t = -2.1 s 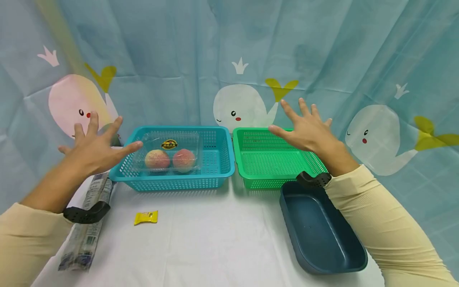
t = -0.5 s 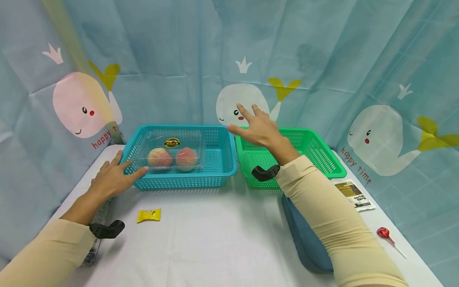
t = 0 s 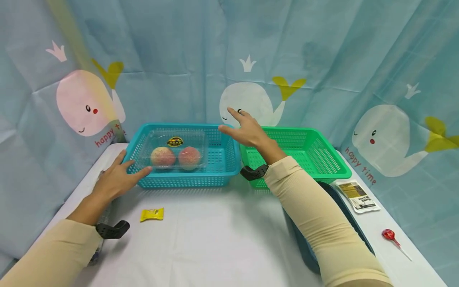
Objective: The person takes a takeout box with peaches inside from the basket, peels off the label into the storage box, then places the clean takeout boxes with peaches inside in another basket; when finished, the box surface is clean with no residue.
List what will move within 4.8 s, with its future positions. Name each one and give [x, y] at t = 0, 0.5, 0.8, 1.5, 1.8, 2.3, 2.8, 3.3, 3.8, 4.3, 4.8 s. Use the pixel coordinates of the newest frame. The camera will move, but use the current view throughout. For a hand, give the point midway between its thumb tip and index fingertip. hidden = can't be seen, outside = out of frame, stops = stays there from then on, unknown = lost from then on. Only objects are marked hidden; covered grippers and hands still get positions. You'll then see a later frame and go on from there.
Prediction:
clear plastic takeout box with two peaches: [176, 151] [176, 151] [176, 151] [176, 151] [175, 151] [178, 150] [183, 148] [195, 143] [207, 136] [226, 152] [235, 181]
black and gold sticker label: [175, 141] [175, 141] [175, 141] [175, 141] [175, 141] [178, 141] [183, 137] [197, 130] [210, 121] [231, 136] [241, 166]
right hand: [219, 116] [207, 122] [202, 128] [192, 141] [189, 145] [192, 141] [203, 134] [219, 129] [239, 123] [266, 141] [277, 173]

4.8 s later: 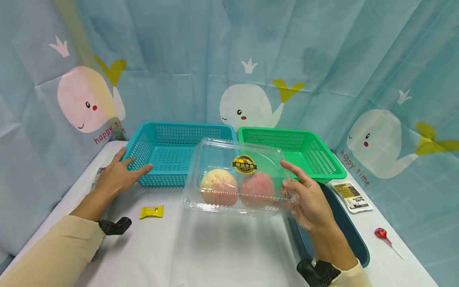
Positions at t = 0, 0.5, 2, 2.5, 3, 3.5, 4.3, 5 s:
clear plastic takeout box with two peaches: [240, 178] [238, 205] [234, 213] stops
black and gold sticker label: [245, 164] [242, 191] [235, 202] stops
left hand: [133, 162] [133, 162] [144, 157] [179, 186] [198, 197] [206, 207] stops
right hand: [279, 171] [273, 197] [263, 206] [264, 205] [265, 206] [264, 206] [267, 168] [232, 185]

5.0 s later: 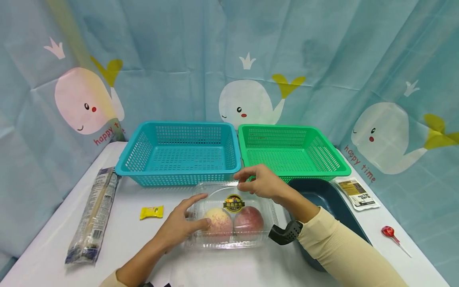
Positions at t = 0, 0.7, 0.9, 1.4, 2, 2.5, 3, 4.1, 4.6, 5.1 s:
black and gold sticker label: [234, 203] [234, 204] [234, 204] [234, 204] [236, 202] [244, 191] [274, 186] [312, 202] [311, 215] [309, 221]
right hand: [231, 185] [229, 197] [229, 200] [232, 198] [234, 197] [242, 185] [271, 179] [308, 196] [308, 210] [307, 215]

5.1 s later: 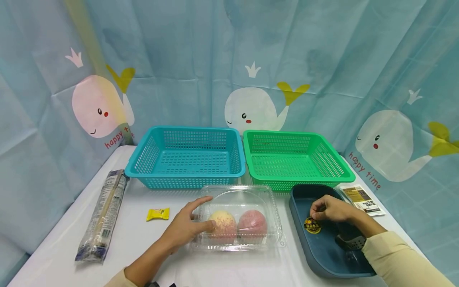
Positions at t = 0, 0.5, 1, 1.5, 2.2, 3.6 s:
clear plastic takeout box with two peaches: [237, 218] [237, 219] [238, 218] [238, 218] [236, 217] [288, 147]
left hand: [208, 212] [208, 212] [209, 212] [209, 211] [205, 211] [258, 134]
right hand: [311, 220] [312, 199] [330, 164] [334, 161] [333, 171] [333, 172]

